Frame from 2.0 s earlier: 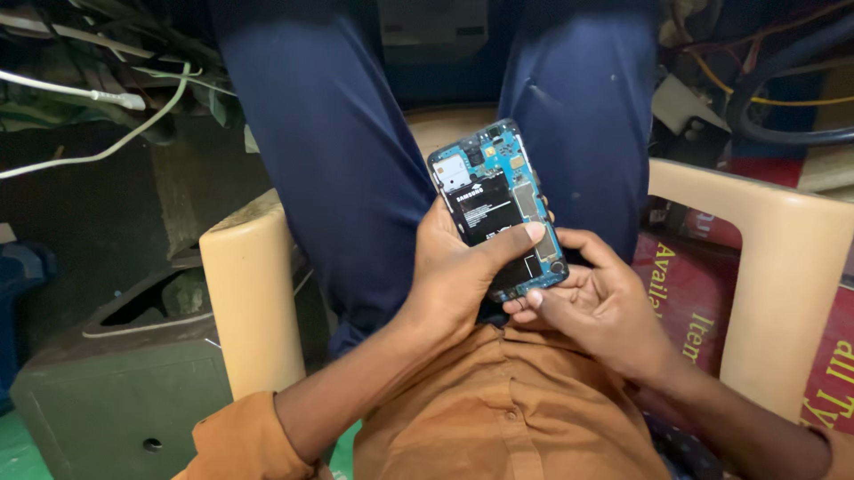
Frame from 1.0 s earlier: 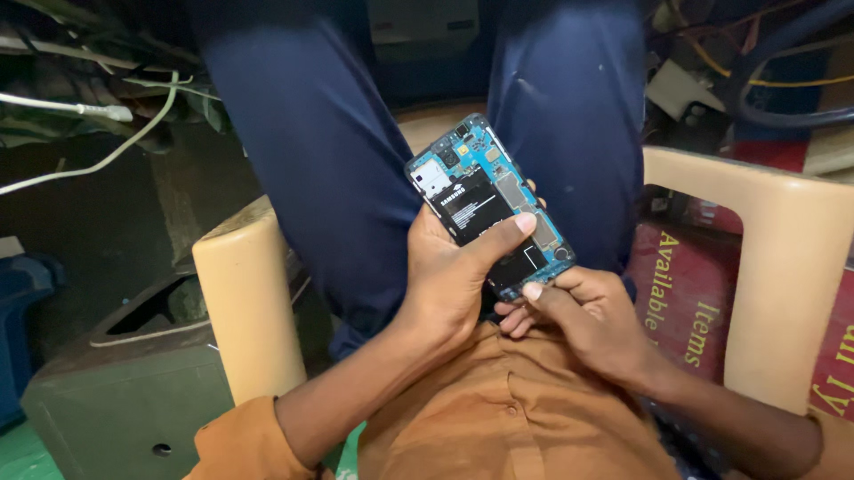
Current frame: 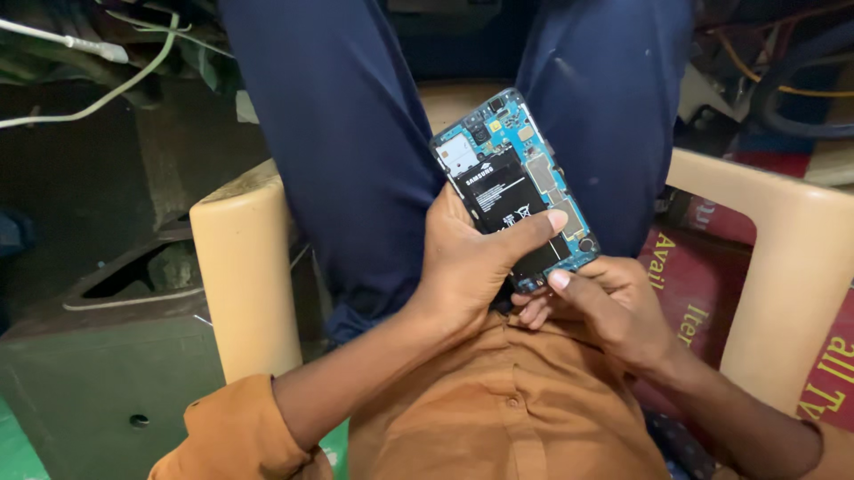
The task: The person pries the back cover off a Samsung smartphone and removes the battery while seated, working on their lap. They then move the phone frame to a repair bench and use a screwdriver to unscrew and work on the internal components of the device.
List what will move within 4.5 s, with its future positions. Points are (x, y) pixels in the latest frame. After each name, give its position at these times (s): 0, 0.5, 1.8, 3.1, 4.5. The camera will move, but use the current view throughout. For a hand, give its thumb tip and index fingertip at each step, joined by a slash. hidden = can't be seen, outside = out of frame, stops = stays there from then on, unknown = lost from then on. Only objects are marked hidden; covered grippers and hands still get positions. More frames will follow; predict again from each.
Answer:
left hand: (558, 216)/(535, 187) (556, 215)/(528, 184) (547, 215)/(527, 174) (543, 197)/(522, 152) (572, 240)/(531, 153)
right hand: (557, 275)/(532, 293) (556, 273)/(532, 290) (570, 273)/(557, 254) (568, 278)/(606, 196) (596, 261)/(619, 216)

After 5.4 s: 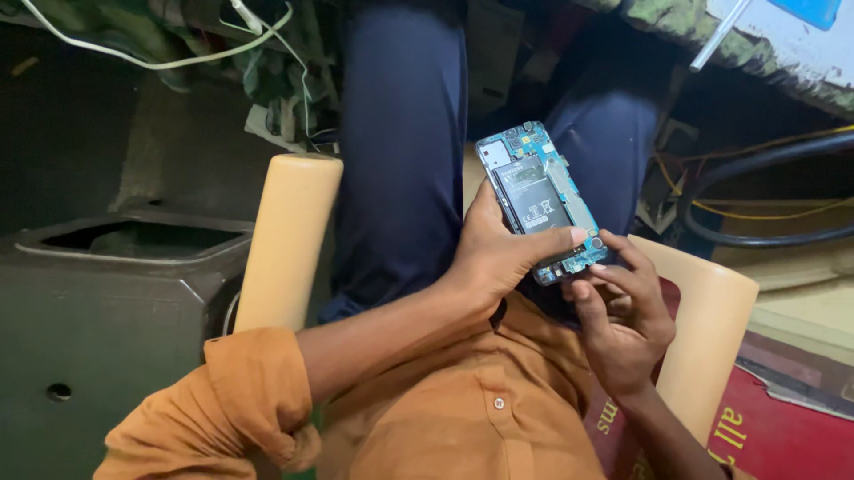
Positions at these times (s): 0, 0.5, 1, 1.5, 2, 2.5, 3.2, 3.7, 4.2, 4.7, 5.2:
opened Samsung smartphone: (540, 203) (541, 200) (543, 203) (540, 187) (532, 171) (519, 165) stops
silver precision knife: (721, 33) (721, 33) (721, 33) (721, 33) (796, 9) (615, 272) (637, 277) (637, 280) (629, 279) (613, 271) (621, 285)
left hand: (575, 233)/(544, 174) (578, 237)/(541, 174) (581, 230)/(545, 171) (568, 210)/(545, 154) (562, 199)/(534, 128) (551, 190)/(516, 140) (551, 192)/(516, 138) (552, 195)/(515, 138) (555, 199)/(516, 144) (554, 200)/(512, 140) (567, 210)/(514, 141)
right hand: (582, 286)/(598, 267) (576, 291)/(598, 259) (569, 296)/(595, 268) (838, 82)/(848, 70) (791, 39)/(808, 31) (649, 300)/(638, 271) (650, 298)/(660, 287) (649, 294)/(658, 285) (638, 291)/(643, 275) (631, 294)/(630, 277) (621, 303)/(626, 286)

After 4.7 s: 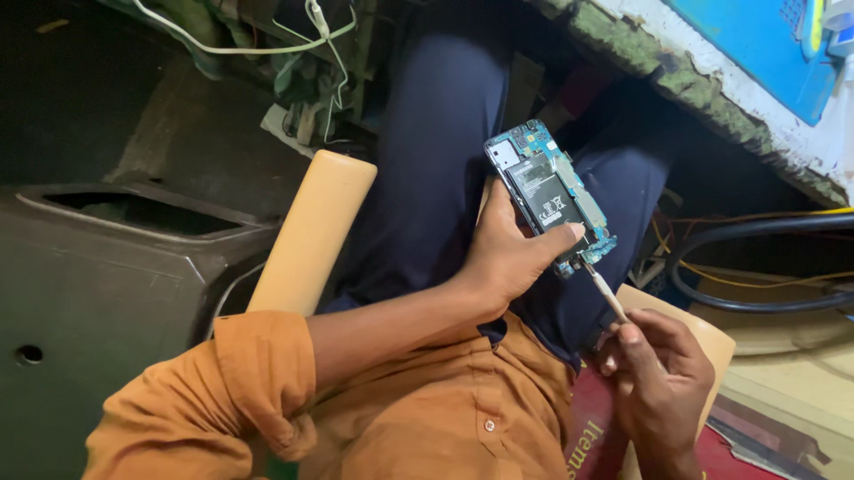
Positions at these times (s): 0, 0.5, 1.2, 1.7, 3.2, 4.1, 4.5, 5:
opened Samsung smartphone: (550, 197) (548, 197) (550, 201) (558, 206) (557, 216) (566, 228) (562, 222) (559, 193)
silver precision knife: (615, 307) (623, 320) (607, 310) (656, 323) (599, 316) (595, 319) (592, 317) (827, 116)
left hand: (578, 229)/(544, 171) (589, 239)/(546, 172) (588, 241)/(550, 175) (591, 238)/(562, 180) (591, 243)/(580, 212) (601, 260)/(588, 231) (597, 253)/(587, 221) (585, 226)/(574, 188)
right hand: (630, 330)/(630, 314) (620, 337)/(627, 321) (616, 343)/(618, 332) (645, 358)/(650, 332) (569, 305)/(566, 292) (560, 309)/(559, 293) (557, 304)/(557, 291) (793, 150)/(770, 141)

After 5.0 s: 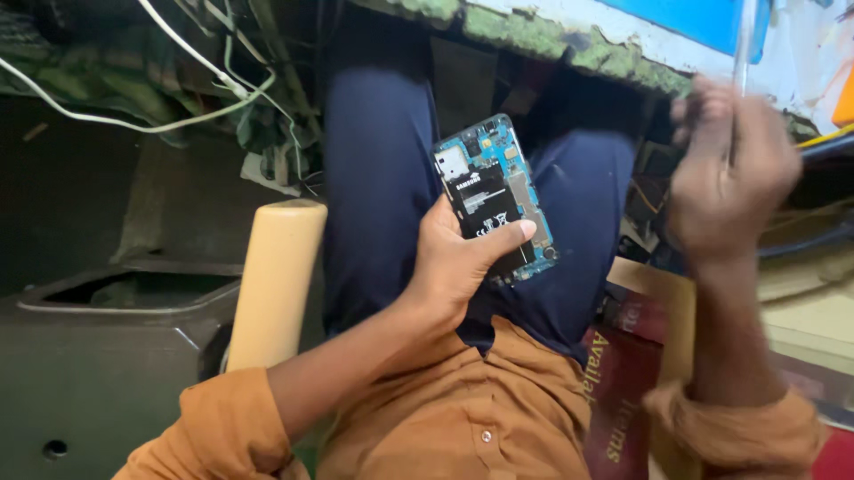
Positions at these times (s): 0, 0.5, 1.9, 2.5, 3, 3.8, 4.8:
opened Samsung smartphone: (495, 199) (493, 206) (536, 220) (556, 232) (549, 230) (554, 234) (576, 249)
silver precision knife: (742, 64) (673, 8) hidden hidden hidden hidden hidden
left hand: (527, 228)/(510, 190) (523, 231)/(506, 193) (564, 292)/(537, 207) (571, 295)/(540, 223) (568, 290)/(531, 222) (566, 292)/(538, 234) (569, 298)/(545, 227)
right hand: (717, 106)/(694, 100) (508, 302)/(520, 266) (599, 286)/(589, 258) (613, 302)/(606, 274) (606, 302)/(600, 275) (610, 305)/(600, 287) (615, 309)/(600, 293)

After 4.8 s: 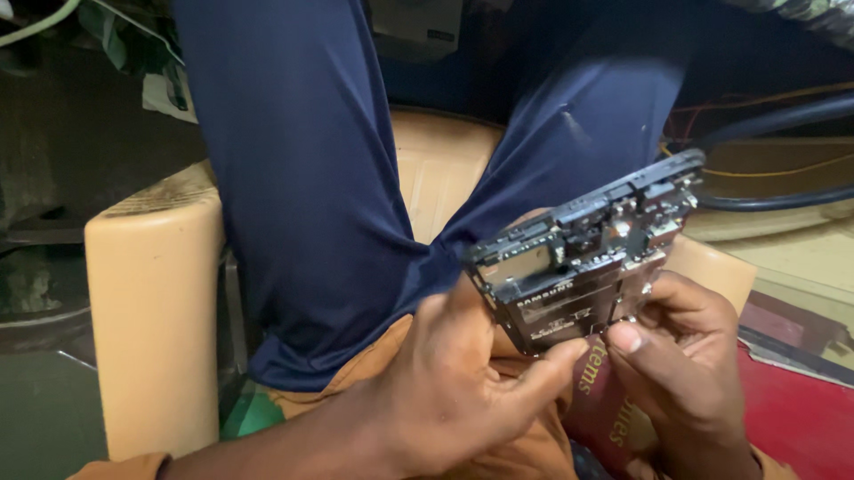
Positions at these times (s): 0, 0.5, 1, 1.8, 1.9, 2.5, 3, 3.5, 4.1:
opened Samsung smartphone: (584, 256) (592, 265) (587, 266) (573, 271) (568, 267) (490, 216) (476, 212) (474, 216) (487, 237)
left hand: (577, 357)/(544, 241) (572, 360)/(547, 244) (579, 358)/(549, 239) (580, 355)/(572, 253) (571, 357)/(544, 246) (551, 276)/(539, 243) (531, 256)/(520, 226) (528, 249)/(523, 227) (524, 250)/(527, 240)
right hand: (628, 330)/(607, 300) (627, 328)/(608, 297) (626, 328)/(608, 306) (622, 330)/(604, 297) (625, 335)/(605, 298) (581, 299)/(545, 267) (545, 295)/(526, 255) (531, 297)/(513, 260) (533, 289)/(526, 276)

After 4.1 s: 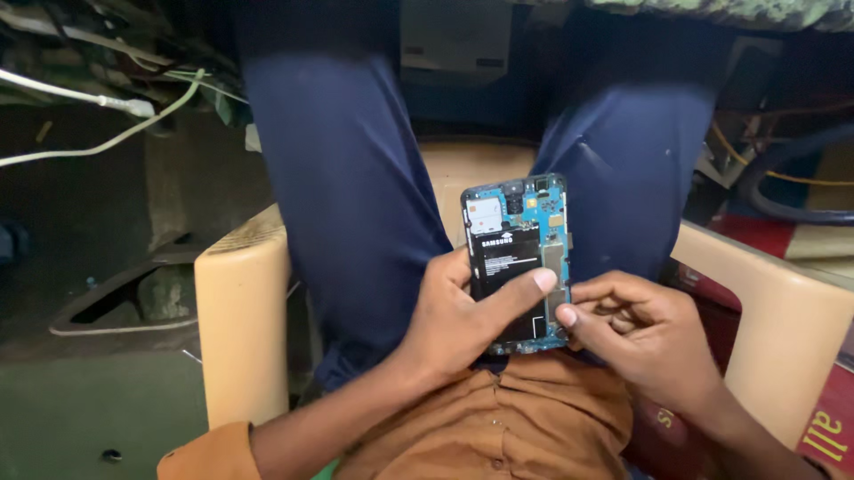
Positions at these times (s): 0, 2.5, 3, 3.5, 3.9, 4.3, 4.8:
opened Samsung smartphone: (519, 264) (547, 299) (553, 318) (539, 295) (530, 284) (545, 270) (540, 286)
black phone back cover: hidden hidden (656, 268) (620, 303) (631, 298) (658, 319) (570, 290)
left hand: (544, 280)/(551, 270) (568, 309)/(578, 292) (554, 296)/(576, 302) (535, 267)/(562, 275) (519, 254)/(554, 261) (461, 234)/(555, 251) (480, 252)/(587, 275)

